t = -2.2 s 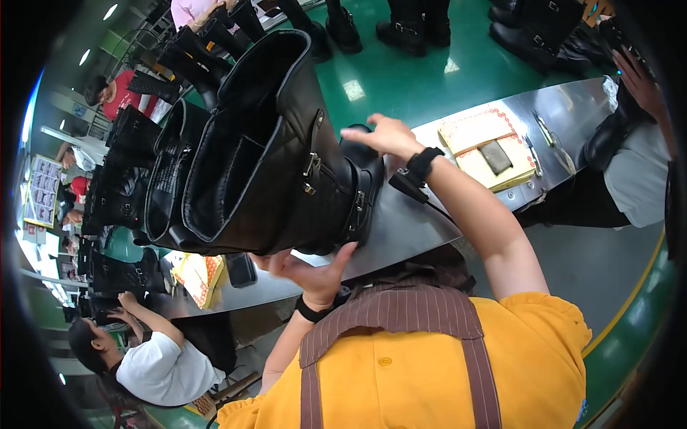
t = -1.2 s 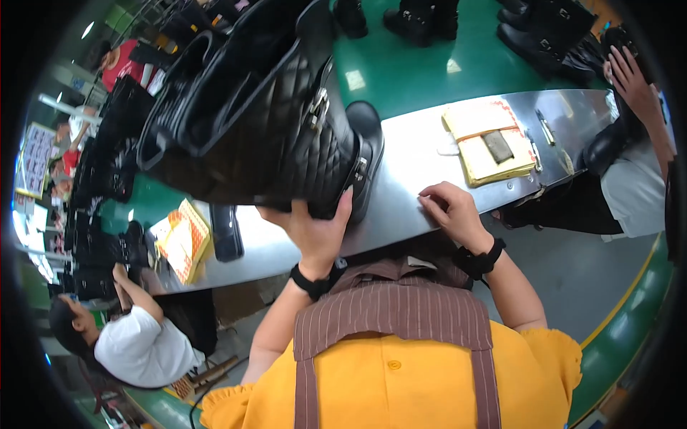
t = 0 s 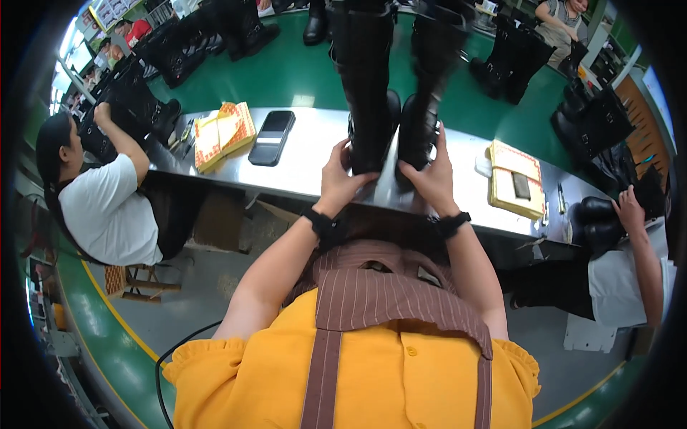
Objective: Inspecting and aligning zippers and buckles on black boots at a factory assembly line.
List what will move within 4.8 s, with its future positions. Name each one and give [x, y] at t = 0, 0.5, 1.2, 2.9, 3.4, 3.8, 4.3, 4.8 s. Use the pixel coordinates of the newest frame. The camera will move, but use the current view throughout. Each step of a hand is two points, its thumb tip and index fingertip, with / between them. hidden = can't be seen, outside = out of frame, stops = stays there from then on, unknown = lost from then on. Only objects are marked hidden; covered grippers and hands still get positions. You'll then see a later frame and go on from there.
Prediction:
black quilted boot: [367, 86] [318, 90] [327, 147] [264, 141] [277, 134] [278, 137] [315, 130] [309, 126]
black quilted boot: [429, 86] [496, 113] [474, 167] [477, 81] stops
gray-brown rubber block: [521, 186] [521, 186] [521, 186] [392, 111] [404, 80] [399, 102] [471, 174] [513, 174]
left hand: [376, 175]/[350, 140] [372, 147]/[368, 130] [384, 146]/[382, 135] [331, 174]/[336, 149] [332, 169]/[344, 148] [337, 176]/[347, 154] [329, 163]/[354, 157] [327, 159]/[349, 155]
right hand: [405, 164]/[442, 124] [437, 154]/[444, 146] [412, 157]/[423, 143] [380, 106]/[390, 115] [399, 95]/[402, 102] [396, 115]/[402, 127] [480, 192]/[486, 194] [514, 172]/[519, 169]

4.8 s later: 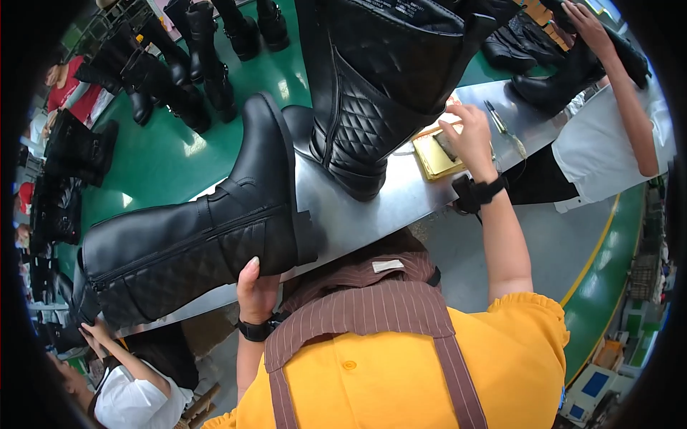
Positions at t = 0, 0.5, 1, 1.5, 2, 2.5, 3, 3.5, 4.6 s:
black quilted boot: [204, 241] [197, 241] [194, 251] [195, 259] [190, 270] [193, 287] [223, 201] [226, 166] [172, 99]
black quilted boot: [370, 91] [370, 91] [370, 91] [370, 91] [370, 91] [370, 91] outside outside outside
black buckled boot: [177, 94] [177, 94] [177, 94] [177, 94] [177, 94] [177, 94] [177, 94] [177, 94] [127, 99]
black buckled boot: [213, 70] [213, 70] [213, 70] [213, 70] [213, 70] [213, 70] [213, 70] [213, 70] [155, 94]
left hand: [246, 263]/[262, 235] [257, 262]/[262, 232] [253, 272]/[262, 238] [259, 277]/[258, 244] [259, 287]/[261, 252] [274, 307]/[266, 262] [303, 229]/[246, 198] [360, 207]/[289, 161] [161, 102]/[159, 111]
right hand: [441, 125]/[445, 118] [418, 119]/[421, 106] [419, 116]/[421, 103] [417, 115]/[416, 100] [471, 97]/[473, 92] [309, 192]/[314, 180] [409, 189]/[453, 28] [403, 133]/outside [415, 115]/[389, 16]

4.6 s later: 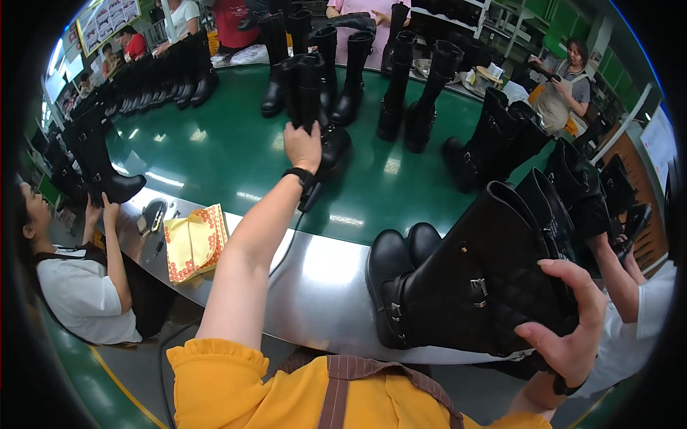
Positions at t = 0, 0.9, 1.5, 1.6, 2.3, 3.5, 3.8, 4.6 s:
black quilted boot: [472, 287] [496, 270] [488, 271] [488, 270] [400, 61] [427, 119] stops
black quilted boot: [542, 214] [539, 225] [537, 212] [535, 213] [438, 70] [415, 86] stops
black buckled boot: [293, 94] [218, 118] stops
black buckled boot: [318, 113] [252, 130] stops
black quilted boot: [395, 88] [395, 88] [338, 70] [322, 71] [261, 105] [362, 241] [336, 264] [330, 233]
black quilted boot: [429, 99] [429, 99] [373, 95] [358, 99] [307, 126] [460, 247] [493, 258] [482, 249]
left hand: [316, 123]/[307, 126] [419, 132]/[393, 96] [371, 102]/[361, 97] [354, 108]/[344, 103] [299, 142]/[289, 138] [392, 298]/[399, 269] [354, 298]/[295, 289] [359, 301]/[349, 283]
right hand: [522, 329]/[553, 271] [526, 340]/[557, 298] [540, 312]/[567, 282] [539, 307]/[567, 284] [438, 41]/[452, 36] [404, 298]/[423, 266] [459, 289]/[457, 277] [422, 305]/[430, 291]

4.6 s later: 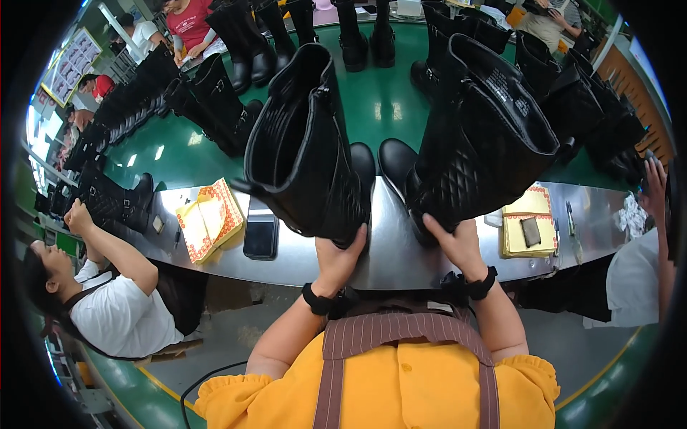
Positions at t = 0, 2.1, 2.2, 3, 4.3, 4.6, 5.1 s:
black quilted boot: [313, 161] [218, 134] [225, 126] [252, 175] [344, 161] [290, 144] [331, 155]
black quilted boot: [472, 150] [301, 144] [300, 142] [313, 159] [450, 161] [519, 169] [522, 183]
left hand: [364, 228]/[351, 213] [327, 194]/[306, 185] [326, 195]/[307, 185] [330, 219]/[324, 204] [370, 236]/[344, 203] [329, 210]/[327, 195] [362, 235]/[318, 187]
right hand: [428, 221]/[435, 207] [416, 80]/[416, 85] [404, 76]/[404, 80] [389, 58]/[385, 52] [420, 216]/[437, 189] [488, 205]/[489, 195] [488, 259]/[520, 256]

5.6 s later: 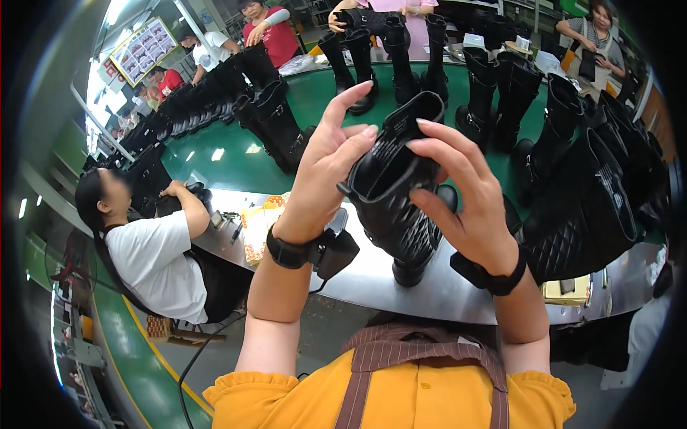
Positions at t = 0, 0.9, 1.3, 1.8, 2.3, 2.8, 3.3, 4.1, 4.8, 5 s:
black quilted boot: [399, 193] [372, 192] [372, 192] [372, 192] [372, 192] [372, 192] [379, 193] [386, 237] [390, 235] [393, 236]
black quilted boot: [569, 220] [569, 220] [569, 226] [568, 230] [568, 230] [568, 224] [570, 240] [532, 264] [538, 259] [527, 261]
left hand: [382, 128]/[378, 89] [307, 142]/[319, 108] [290, 206]/[293, 167] [370, 276]/[359, 237] [398, 266]/[376, 238] [468, 305]/[460, 301] [425, 269]/[422, 250] [417, 274]/[424, 255] [413, 273]/[418, 254] [417, 270]/[429, 255]

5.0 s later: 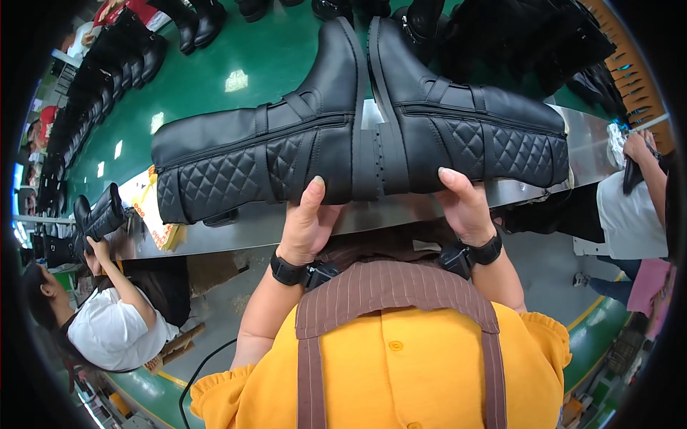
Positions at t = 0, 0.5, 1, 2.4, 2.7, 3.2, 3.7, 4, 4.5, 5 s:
black quilted boot: [268, 150] [266, 154] [286, 161] stops
black quilted boot: [462, 134] [469, 132] [494, 124] [446, 115] [446, 116] [443, 124] stops
metal thread snips: hidden hidden hidden [539, 155] [559, 141] [478, 191] [474, 187] [472, 185] [519, 184] [471, 190]
left hand: [319, 181]/[332, 157] [317, 200]/[323, 167] [318, 187]/[326, 222] [353, 141]/[352, 120] [366, 143]/[359, 119] [343, 126]/[358, 117] stops
right hand: [443, 174]/[435, 143] [425, 200]/[427, 158] [457, 192]/[455, 154] [547, 156]/[555, 152] [557, 157]/[560, 153] [472, 198]/[488, 192] [468, 194]/[485, 192] [468, 190]/[485, 185] [504, 186]/[513, 180] [466, 197]/[481, 193]

